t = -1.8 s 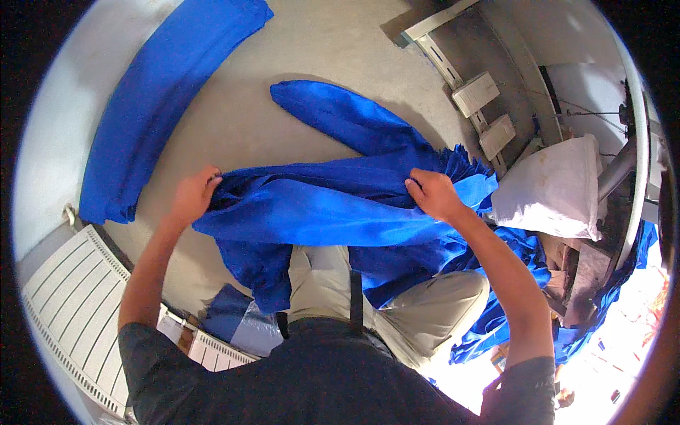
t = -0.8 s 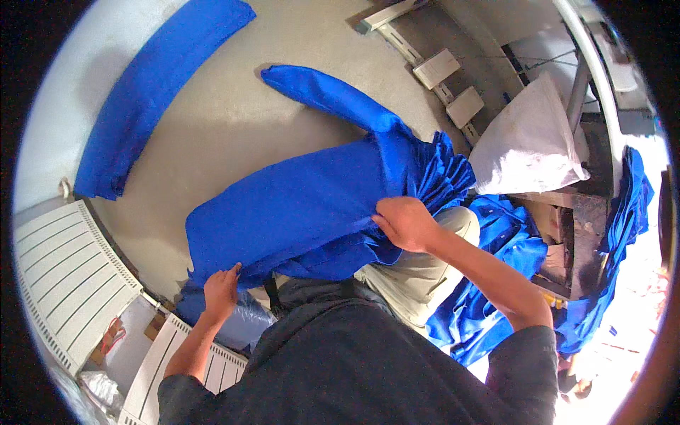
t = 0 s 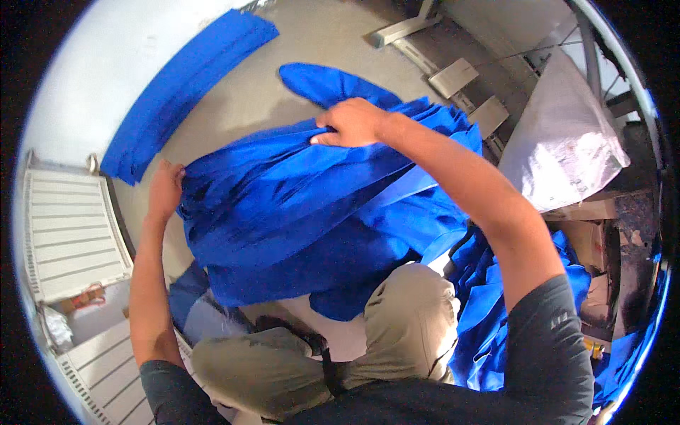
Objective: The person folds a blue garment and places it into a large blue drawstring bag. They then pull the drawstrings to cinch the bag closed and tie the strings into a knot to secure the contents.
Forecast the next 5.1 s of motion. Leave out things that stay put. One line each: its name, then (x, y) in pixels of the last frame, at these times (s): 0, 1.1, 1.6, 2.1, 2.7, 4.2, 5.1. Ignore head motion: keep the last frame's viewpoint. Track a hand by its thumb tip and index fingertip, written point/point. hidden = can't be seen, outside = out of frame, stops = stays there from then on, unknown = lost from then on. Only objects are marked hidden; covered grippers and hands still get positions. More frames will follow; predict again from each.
bundle of blue garments: (324, 202) (327, 182) (314, 192) (305, 197) (324, 193) (313, 214) (285, 223)
left hand: (180, 173)/(181, 169) (310, 194)/(308, 194) (306, 189)/(298, 184) (252, 151)/(244, 150) (261, 152)/(256, 135) (367, 218)/(368, 206) (339, 168)/(329, 158)
right hand: (316, 145)/(328, 132) (288, 241)/(311, 236) (329, 240)/(337, 236) (332, 256)/(339, 243) (355, 234)/(353, 230) (374, 218)/(368, 230) (353, 269)/(354, 267)

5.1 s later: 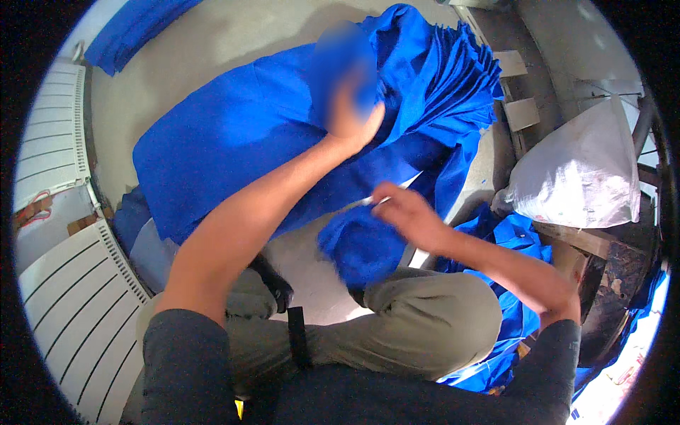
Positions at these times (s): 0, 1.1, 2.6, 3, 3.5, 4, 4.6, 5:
bundle of blue garments: (303, 133) (278, 145) (300, 176) (297, 145) (293, 152) (296, 126) (292, 144) (312, 126)
left hand: (392, 92)/(384, 77) (348, 138)/(336, 147) (373, 128)/(368, 95) (367, 145)/(357, 119) (348, 90)/(350, 98) (348, 97)/(352, 108) (417, 228)/(412, 223) (332, 88)/(342, 95)
right hand: (371, 214)/(370, 211) (346, 45)/(328, 62) (372, 87)/(367, 101) (372, 85)/(367, 100) (369, 86)/(363, 100) (364, 37)/(353, 46) (281, 57)/(297, 83) (300, 186)/(296, 167)

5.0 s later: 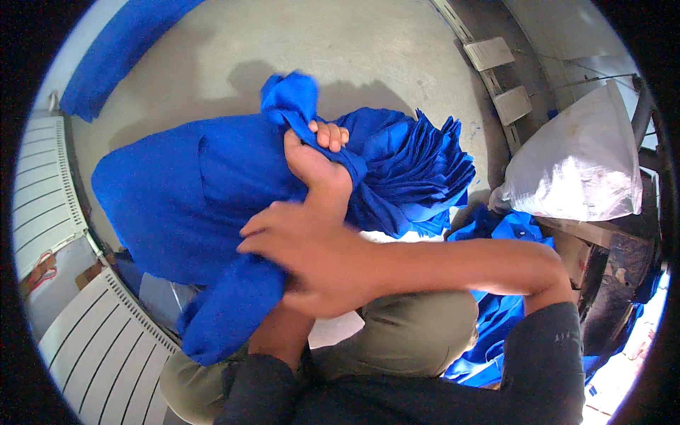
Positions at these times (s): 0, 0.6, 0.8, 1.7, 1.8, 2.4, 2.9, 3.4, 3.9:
bundle of blue garments: (276, 181) (278, 192) (279, 186) (284, 186) (285, 186) (285, 182) (290, 189) stops
left hand: (294, 123)/(306, 131) (315, 141)/(327, 149) (310, 128)/(320, 135) (314, 118)/(328, 121) (325, 112)/(343, 111) (335, 187)/(333, 186) (358, 172)/(351, 163) (354, 176)/(349, 158) (351, 176)/(345, 159)
right hand: (273, 259)/(265, 239) (369, 190)/(374, 193) (368, 179)/(371, 177) (347, 184)/(356, 173) (345, 181)/(350, 169) (346, 194)/(354, 181) (360, 221)/(357, 188) (366, 177)/(375, 174) (378, 169)/(382, 170)

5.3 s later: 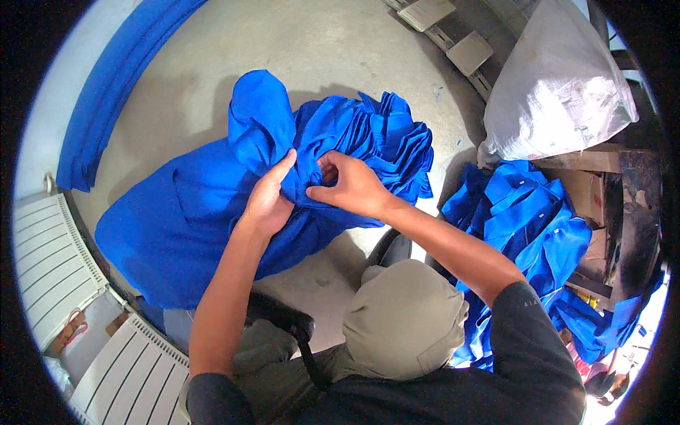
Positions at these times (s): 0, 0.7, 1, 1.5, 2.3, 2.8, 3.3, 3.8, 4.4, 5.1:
bundle of blue garments: (255, 191) (261, 206) (258, 206) (220, 210) (242, 216) (223, 217) (252, 222) (253, 218) (244, 209) (244, 221)
left hand: (294, 153)/(311, 152) (268, 165)/(265, 149) (268, 155)/(273, 159) (228, 153)/(252, 163) (298, 222)/(297, 241) (262, 191)/(253, 210) (222, 171)/(255, 196) (291, 141)/(282, 132) (284, 187)/(276, 169) (289, 185)/(282, 180)
right hand: (311, 194)/(323, 172) (336, 180)/(336, 179) (341, 163)/(336, 160) (330, 85)/(320, 83) (281, 88)/(294, 88) (285, 159)/(278, 140) (278, 189)/(276, 185) (274, 186)/(289, 199) (289, 187)/(288, 187) (306, 193)/(292, 181)

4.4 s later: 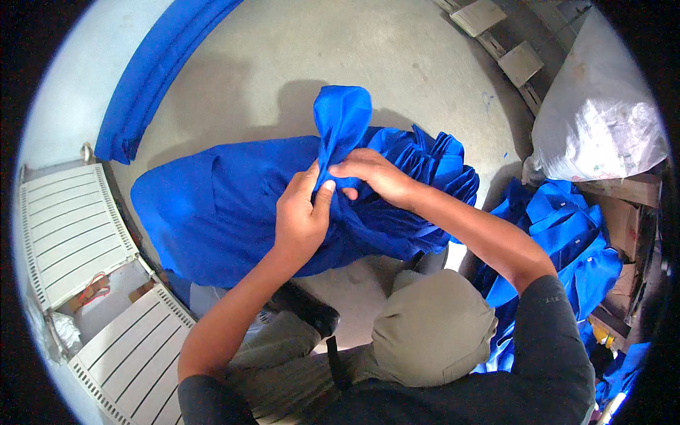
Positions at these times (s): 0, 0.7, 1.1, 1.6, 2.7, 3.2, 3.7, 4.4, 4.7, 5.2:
bundle of blue garments: (287, 200) (286, 212) (283, 210) (287, 207) (292, 207) (273, 147) (302, 161) (311, 159) (308, 127) (324, 102)
left hand: (330, 182)/(324, 163) (335, 181)/(328, 175) (351, 203)/(345, 192) (339, 191)/(341, 195) (227, 260)/(227, 236) (276, 125)/(264, 119) (366, 156)/(350, 134) (276, 201)/(245, 176) (274, 195)/(255, 185) (308, 159)/(271, 145)
right hand: (335, 183)/(333, 183) (351, 191)/(338, 178) (364, 180)/(355, 163) (355, 214)/(354, 183) (407, 246)/(401, 245) (293, 82)/(310, 99) (346, 236)/(343, 222) (359, 172)/(388, 166) (362, 165)/(381, 170) (396, 116)/(414, 124)

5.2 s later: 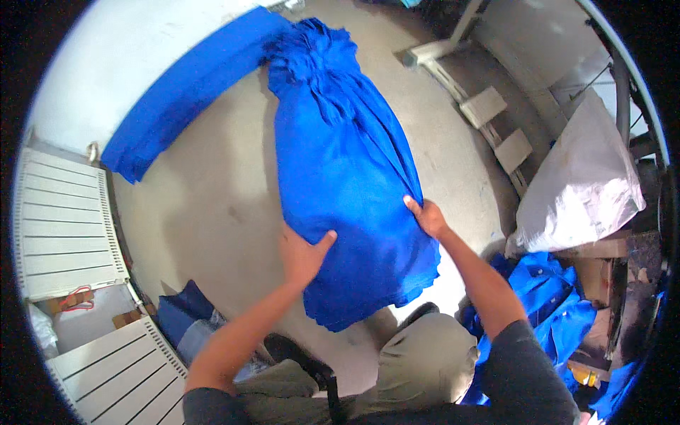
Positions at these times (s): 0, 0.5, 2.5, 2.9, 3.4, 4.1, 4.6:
bundle of blue garments: (348, 181) (331, 175) stops
left hand: (329, 231)/(294, 211) (395, 271)/(400, 242) unknown
right hand: (405, 199)/(416, 205) (440, 351)/(428, 338) (522, 333)/(520, 329) (532, 312)/(528, 306) unknown

